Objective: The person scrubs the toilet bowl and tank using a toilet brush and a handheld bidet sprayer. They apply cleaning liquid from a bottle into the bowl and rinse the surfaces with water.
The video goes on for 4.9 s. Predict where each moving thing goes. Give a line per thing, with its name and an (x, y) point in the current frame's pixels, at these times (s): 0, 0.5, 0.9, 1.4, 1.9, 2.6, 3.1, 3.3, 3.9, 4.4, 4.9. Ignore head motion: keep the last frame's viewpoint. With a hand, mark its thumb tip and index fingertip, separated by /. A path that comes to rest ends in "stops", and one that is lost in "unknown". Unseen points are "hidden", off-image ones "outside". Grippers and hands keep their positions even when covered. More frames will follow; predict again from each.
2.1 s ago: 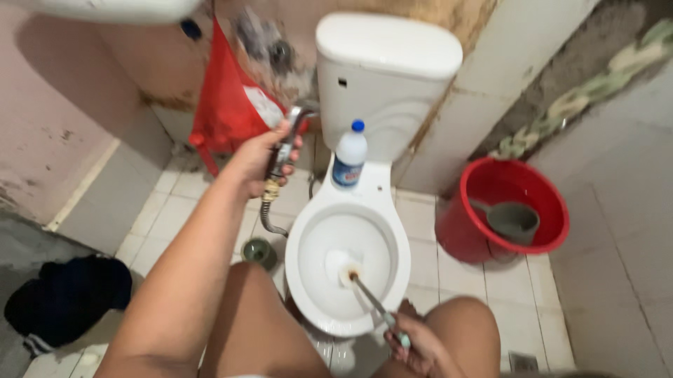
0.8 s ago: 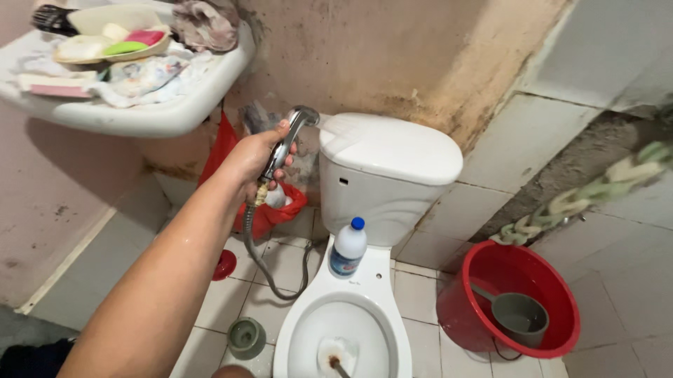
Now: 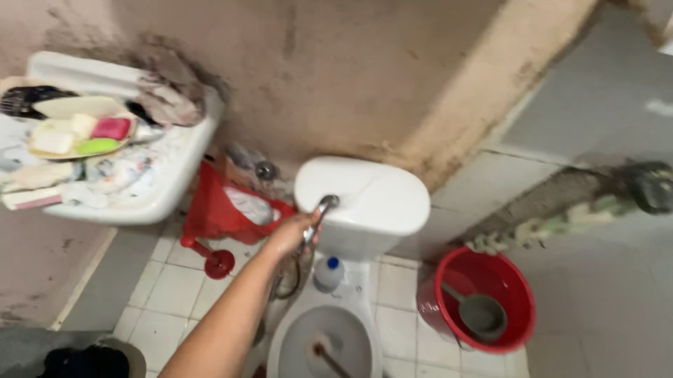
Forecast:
chrome bidet sprayer: (314, 223) (304, 202) (318, 203) (305, 223) (271, 174) (275, 173) (283, 188) (267, 202) (298, 237) (275, 206) (347, 200)
toilet brush: (333, 364) (365, 334) (369, 337) (373, 336) (374, 335) (370, 338) (370, 335) (372, 334) stops
left hand: (316, 203)/(317, 222) (311, 188)/(308, 208) (330, 188)/(324, 209) (315, 208)/(308, 228) (280, 152)/(281, 175) (286, 149)/(287, 171) (293, 165)/(293, 185) (274, 181)/(274, 203) (299, 226)/(300, 241) (278, 193)/(280, 210) (348, 194)/(341, 214)
right hand: (376, 357)/(364, 343) (391, 367)/(376, 356) (396, 370)/(381, 358) (401, 365)/(385, 354) (401, 365)/(386, 354) (398, 368)/(382, 353) (396, 363)/(379, 350) (401, 364)/(383, 349) (399, 363)/(385, 349) (401, 368)/(387, 352) (402, 365)/(388, 347)

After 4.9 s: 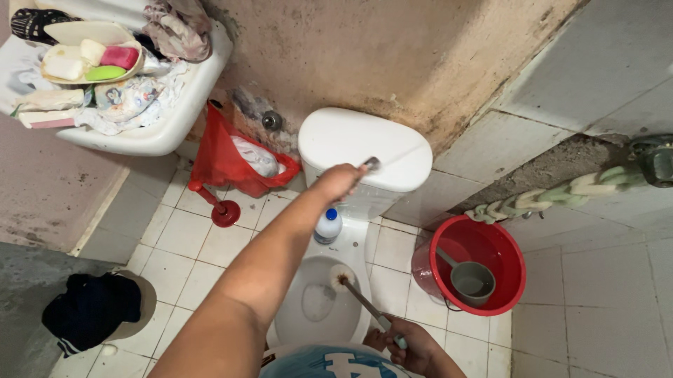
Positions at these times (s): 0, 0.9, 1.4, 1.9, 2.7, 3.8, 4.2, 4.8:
chrome bidet sprayer: (361, 171) (283, 234) (283, 281) (255, 299) (286, 375) (311, 351) (301, 356) outside
toilet brush: (369, 306) (347, 308) (330, 322) (304, 376) outside outside outside outside
left hand: (362, 165)/(353, 184) (288, 228)/(287, 239) (285, 285)/(280, 292) (258, 304)/(254, 305) outside/(275, 376) (316, 352)/(315, 353) (302, 351)/(307, 357) (316, 326)/(323, 328)
right hand: (392, 333)/(380, 317) (371, 337)/(360, 322) (357, 349)/(353, 337) outside outside outside (314, 377)/(310, 373) outside/(304, 377)

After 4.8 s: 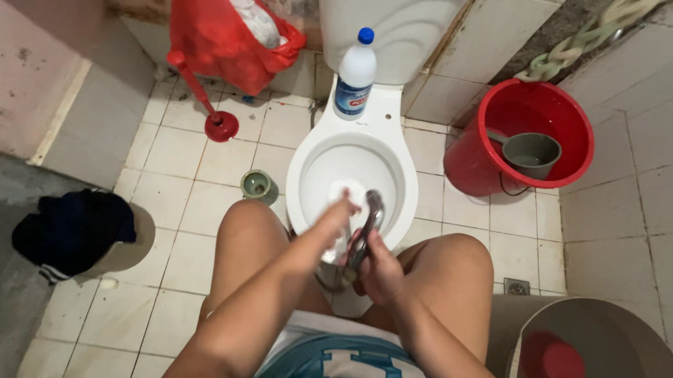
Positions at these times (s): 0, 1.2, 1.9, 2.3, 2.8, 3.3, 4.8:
chrome bidet sprayer: (364, 237) (353, 241) (352, 241) (346, 240) (332, 234) (345, 225) (395, 206)
left hand: (352, 197)/(360, 206) (351, 183)/(349, 185) (355, 188)/(353, 196) (344, 194)/(341, 199) (303, 160)/(327, 175) (335, 157)/(339, 159) (310, 186)/(305, 184)
right hand: (373, 235)/(350, 239) (356, 236)/(345, 250) (353, 235)/(343, 250) (346, 235)/(337, 250) (328, 224)/(323, 240) (345, 215)/(337, 229) (398, 195)/(384, 210)

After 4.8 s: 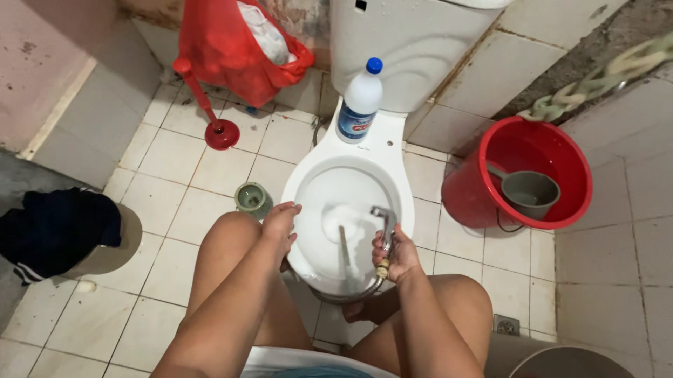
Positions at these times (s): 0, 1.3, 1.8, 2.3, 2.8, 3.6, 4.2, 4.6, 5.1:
chrome bidet sprayer: (386, 237) (346, 265) (342, 229) (316, 218) (277, 257) (276, 238) stops
toilet brush: (346, 256) (346, 256) (346, 256) (346, 256) (336, 258) (340, 277) (351, 290) (334, 235) (340, 257)
left hand: (301, 209)/(297, 207) (344, 202)/(344, 212) (344, 237)/(340, 237) (310, 226)/(301, 227) (278, 267)/(271, 254) (279, 245)/(262, 244) (275, 245)/(259, 246) (274, 244)/(256, 244) (279, 243)/(261, 242)
right hand: (390, 226)/(374, 240) (358, 259)/(340, 269) (360, 236)/(336, 232) (356, 199)/(350, 201) (333, 283)/(343, 287) (373, 309)/(370, 297) (386, 333)/(378, 316) (346, 269)/(353, 258) (367, 287)/(367, 276)

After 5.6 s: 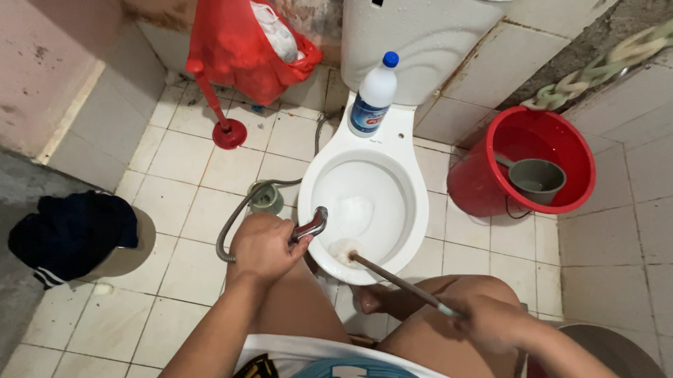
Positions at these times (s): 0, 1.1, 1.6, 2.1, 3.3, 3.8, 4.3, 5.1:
chrome bidet sprayer: (306, 229) (308, 230) (311, 229) (323, 205) (311, 206) (314, 214) (309, 200) (310, 201)
toilet brush: (402, 283) (397, 270) (405, 260) (376, 238) (379, 247) stops
white cleaner bottle with blue cap: (374, 96) (374, 96) (374, 96) (374, 96) (374, 96) (372, 97) (414, 131) (459, 130)
left hand: (309, 238)/(290, 237) (312, 236)/(291, 238) (315, 238)/(295, 237) (325, 216)/(303, 219) (310, 216)/(290, 215) (311, 224)/(288, 221) (308, 211)/(290, 210) (315, 210)/(293, 209)
right hand: (445, 321)/(430, 299) (444, 289)/(437, 282) (446, 276)/(441, 271) (399, 267)/(401, 261) (399, 87)/(414, 62) (350, 110)/(388, 104) (396, 161)/(408, 140) (458, 154)/(462, 115)

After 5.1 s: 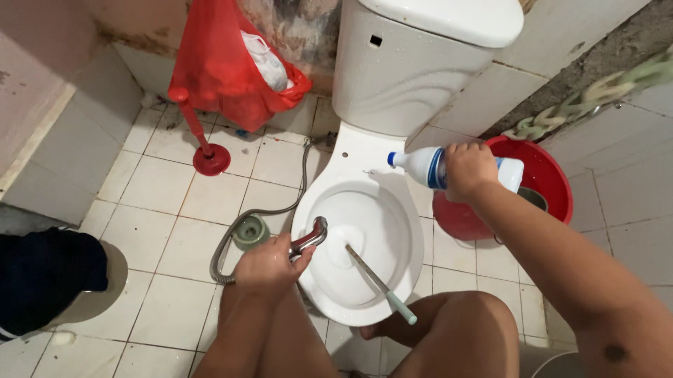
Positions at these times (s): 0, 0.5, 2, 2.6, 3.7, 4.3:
chrome bidet sprayer: (306, 240) (308, 241) (302, 239) (282, 229) (284, 235) (291, 232)
white cleaner bottle with blue cap: (454, 170) (470, 196) (442, 178) (366, 202) (377, 273) (399, 149)
left hand: (311, 250)/(287, 249) (312, 249)/(287, 250) (306, 247)/(281, 247) (287, 237)/(262, 244) (290, 243)/(266, 250) (295, 242)/(272, 250)
right hand: (452, 191)/(455, 153) (473, 213)/(473, 181) (441, 190)/(444, 161) (373, 212)/(369, 189) (385, 283)/(380, 258) (395, 172)/(408, 138)

